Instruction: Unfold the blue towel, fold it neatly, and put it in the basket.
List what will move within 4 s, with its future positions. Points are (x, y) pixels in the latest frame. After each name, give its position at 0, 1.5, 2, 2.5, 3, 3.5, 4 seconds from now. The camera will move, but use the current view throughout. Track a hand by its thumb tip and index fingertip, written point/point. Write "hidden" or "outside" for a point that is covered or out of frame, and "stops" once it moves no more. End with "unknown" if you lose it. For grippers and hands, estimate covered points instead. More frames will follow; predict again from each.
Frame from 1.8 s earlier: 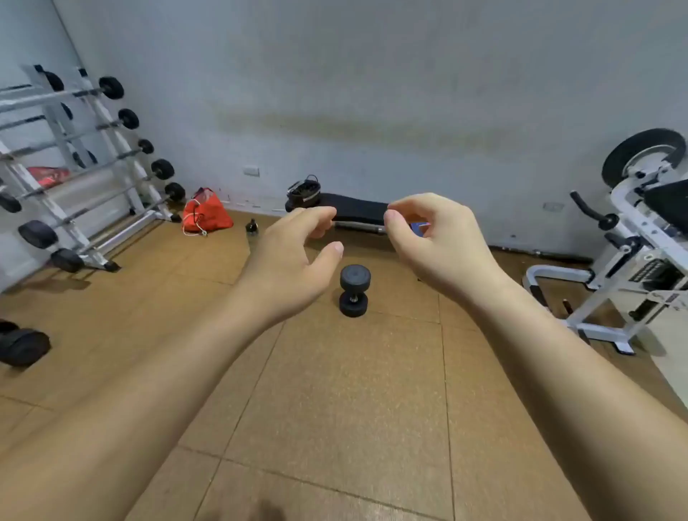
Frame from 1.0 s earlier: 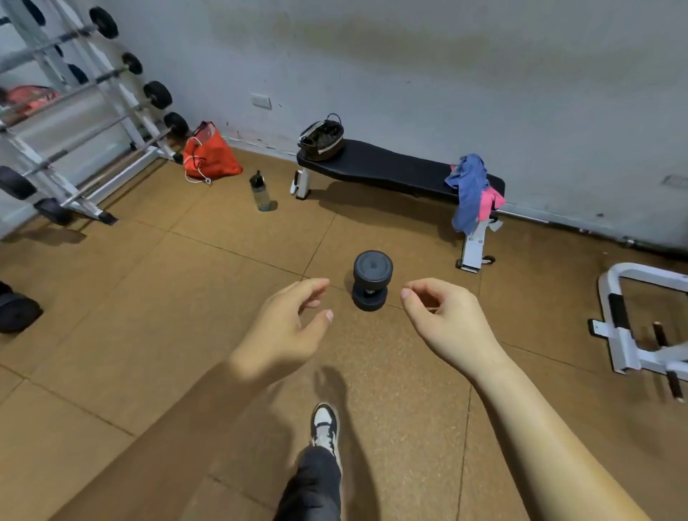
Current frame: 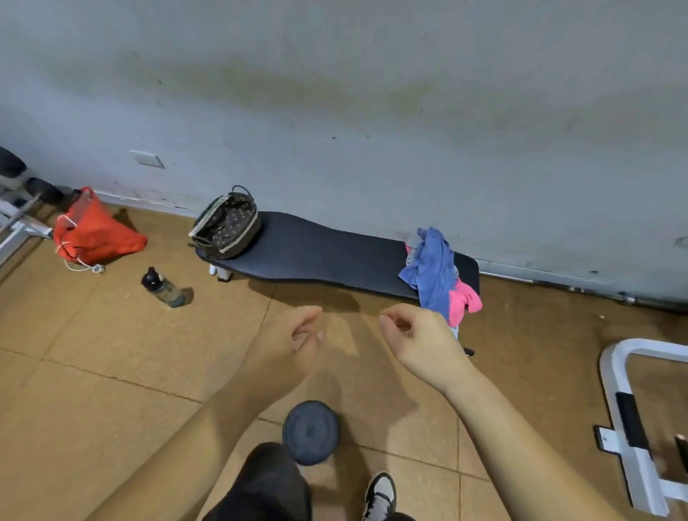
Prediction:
blue towel: (435, 277) (435, 277) (437, 274) (372, 254) (357, 270) (340, 274) (333, 277)
left hand: (318, 333)/(320, 307) (347, 249)/(351, 241) (361, 252)/(364, 245) (362, 233)/(358, 222) (344, 233)/(345, 225) (312, 248)/(318, 248) (324, 251)/(336, 238)
right hand: (383, 320)/(375, 324) (362, 243)/(360, 245) (423, 251)/(432, 249) (367, 229)/(364, 231) (350, 237)/(353, 254) (348, 269)/(356, 268) (323, 259)/(329, 253)

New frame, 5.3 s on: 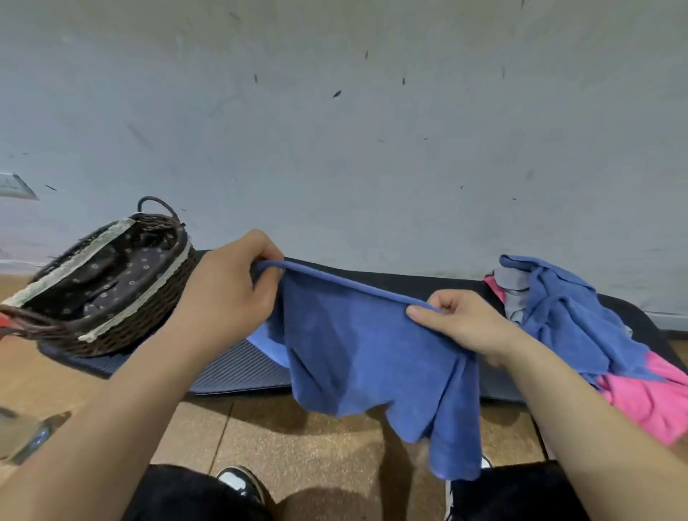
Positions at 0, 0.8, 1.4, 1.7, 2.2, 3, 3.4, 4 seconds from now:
blue towel: (371, 354) (336, 324) (338, 322) (314, 326) (322, 322) (329, 315) (347, 316) (317, 312)
left hand: (271, 267)/(277, 268) (265, 257)/(256, 253) (290, 316)/(269, 290) (257, 319)/(240, 308) (258, 280)/(233, 274) (385, 317)/(368, 285) (415, 319)/(408, 290) (396, 324)/(396, 314)
right hand: (406, 313)/(436, 326) (375, 261)/(387, 265) (338, 320)/(357, 296) (318, 324)/(336, 297) (330, 305)/(337, 287) (435, 292)/(440, 301) (442, 306)/(454, 308) (429, 288)/(424, 293)

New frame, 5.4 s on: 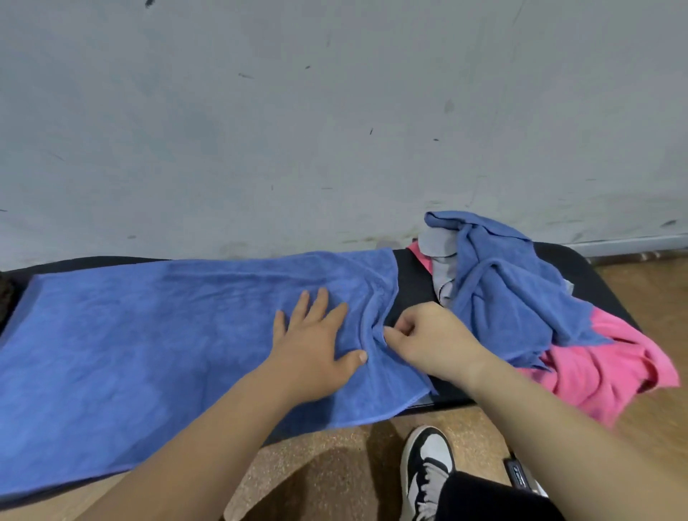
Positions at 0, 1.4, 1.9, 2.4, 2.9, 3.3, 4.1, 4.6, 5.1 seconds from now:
blue towel: (204, 354) (236, 359) (225, 361) (178, 360) (254, 357) (243, 352) (178, 376) (223, 365) (236, 373)
left hand: (362, 350)/(344, 300) (447, 422)/(422, 374) (431, 378)/(427, 379) (343, 370)/(370, 357) (460, 363)/(480, 349) (351, 349)/(355, 362) (60, 395)/(48, 391) (133, 394)/(125, 382) (124, 388)/(107, 379)
right hand: (384, 326)/(415, 350) (427, 319)/(426, 313) (417, 290)/(443, 309) (382, 262)/(379, 268) (453, 240)/(456, 214) (364, 231)/(359, 221) (124, 315)/(135, 270) (223, 360)/(273, 313) (215, 267)/(226, 267)

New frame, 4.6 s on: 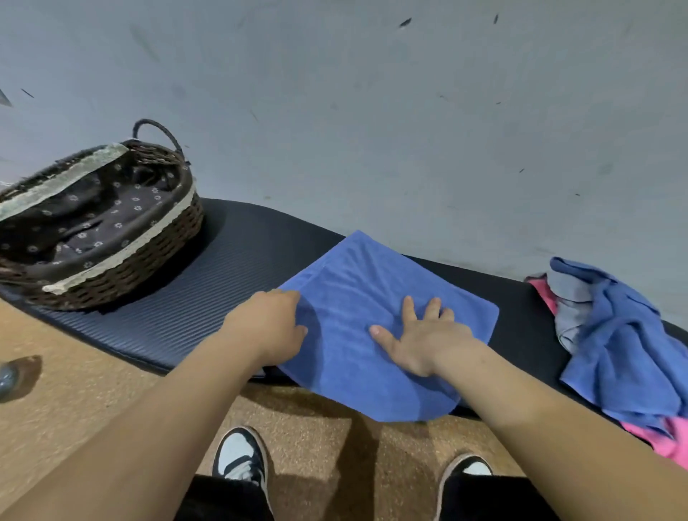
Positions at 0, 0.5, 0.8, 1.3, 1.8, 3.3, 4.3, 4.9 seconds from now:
blue towel: (371, 328) (371, 339) (354, 343) (352, 338) (355, 336) (391, 331) (392, 334) (393, 319)
left hand: (303, 325)/(293, 314) (287, 319)/(278, 306) (269, 326)/(253, 324) (265, 305)/(253, 312) (264, 309)/(249, 301) (323, 232)/(325, 239) (314, 345)/(301, 334) (340, 407)/(344, 312)
right hand: (376, 323)/(409, 299) (367, 245)/(370, 248) (354, 246)/(355, 233) (359, 224)/(361, 234) (350, 233)/(363, 249) (488, 262)/(492, 273) (427, 329)/(436, 322) (428, 354)/(439, 311)

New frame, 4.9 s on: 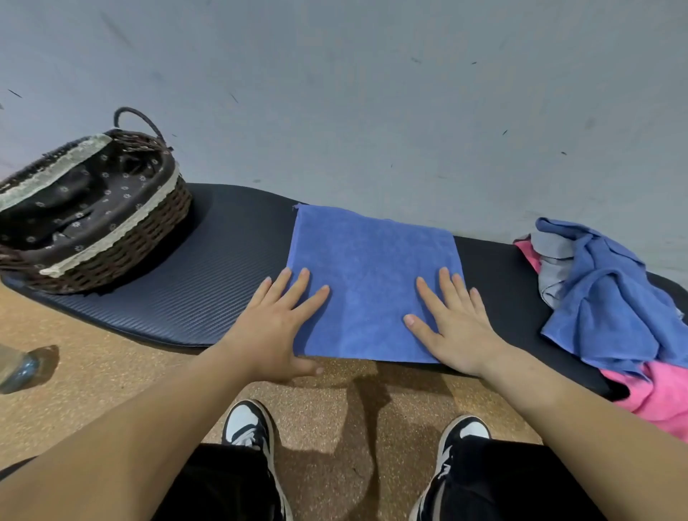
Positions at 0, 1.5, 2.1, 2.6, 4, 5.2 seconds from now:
blue towel: (373, 285) (387, 284) (378, 268) (374, 272) (421, 284) (436, 283)
left hand: (325, 368)/(326, 281) (305, 246)/(302, 263) (303, 231)/(300, 244) (322, 254)/(301, 257) (411, 251)/(388, 227) (425, 266)/(421, 253)
right hand: (408, 315)/(420, 275) (471, 259)/(466, 270) (453, 243)/(453, 255) (411, 265)/(418, 246) (440, 266)/(444, 260) (413, 315)/(427, 259)

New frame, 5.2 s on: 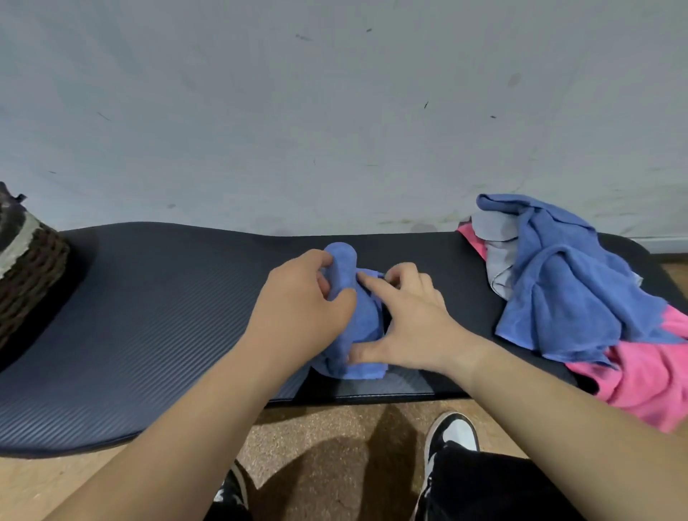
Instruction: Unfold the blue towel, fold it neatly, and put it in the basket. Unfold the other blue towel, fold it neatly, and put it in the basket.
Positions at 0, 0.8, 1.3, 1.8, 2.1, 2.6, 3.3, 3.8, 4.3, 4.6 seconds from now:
blue towel: (353, 317) (371, 315) (332, 304) (160, 287) outside outside (29, 239) outside outside hidden
blue towel: (570, 281) (570, 281) (570, 281) (570, 281) (570, 281) (570, 281) (570, 281) (570, 281) (570, 281) (555, 286)
left hand: (345, 290)/(339, 274) (384, 308)/(359, 275) (331, 309)/(329, 251) (100, 347)/(75, 291) outside outside outside outside (316, 245)/(310, 233) (373, 254)/(372, 243)
right hand: (344, 350)/(356, 274) (389, 272)/(374, 309) (352, 287)/(338, 284) (154, 277)/(156, 272) outside outside outside (28, 215)/(45, 220) (349, 239)/(363, 263) (522, 230)/(543, 217)

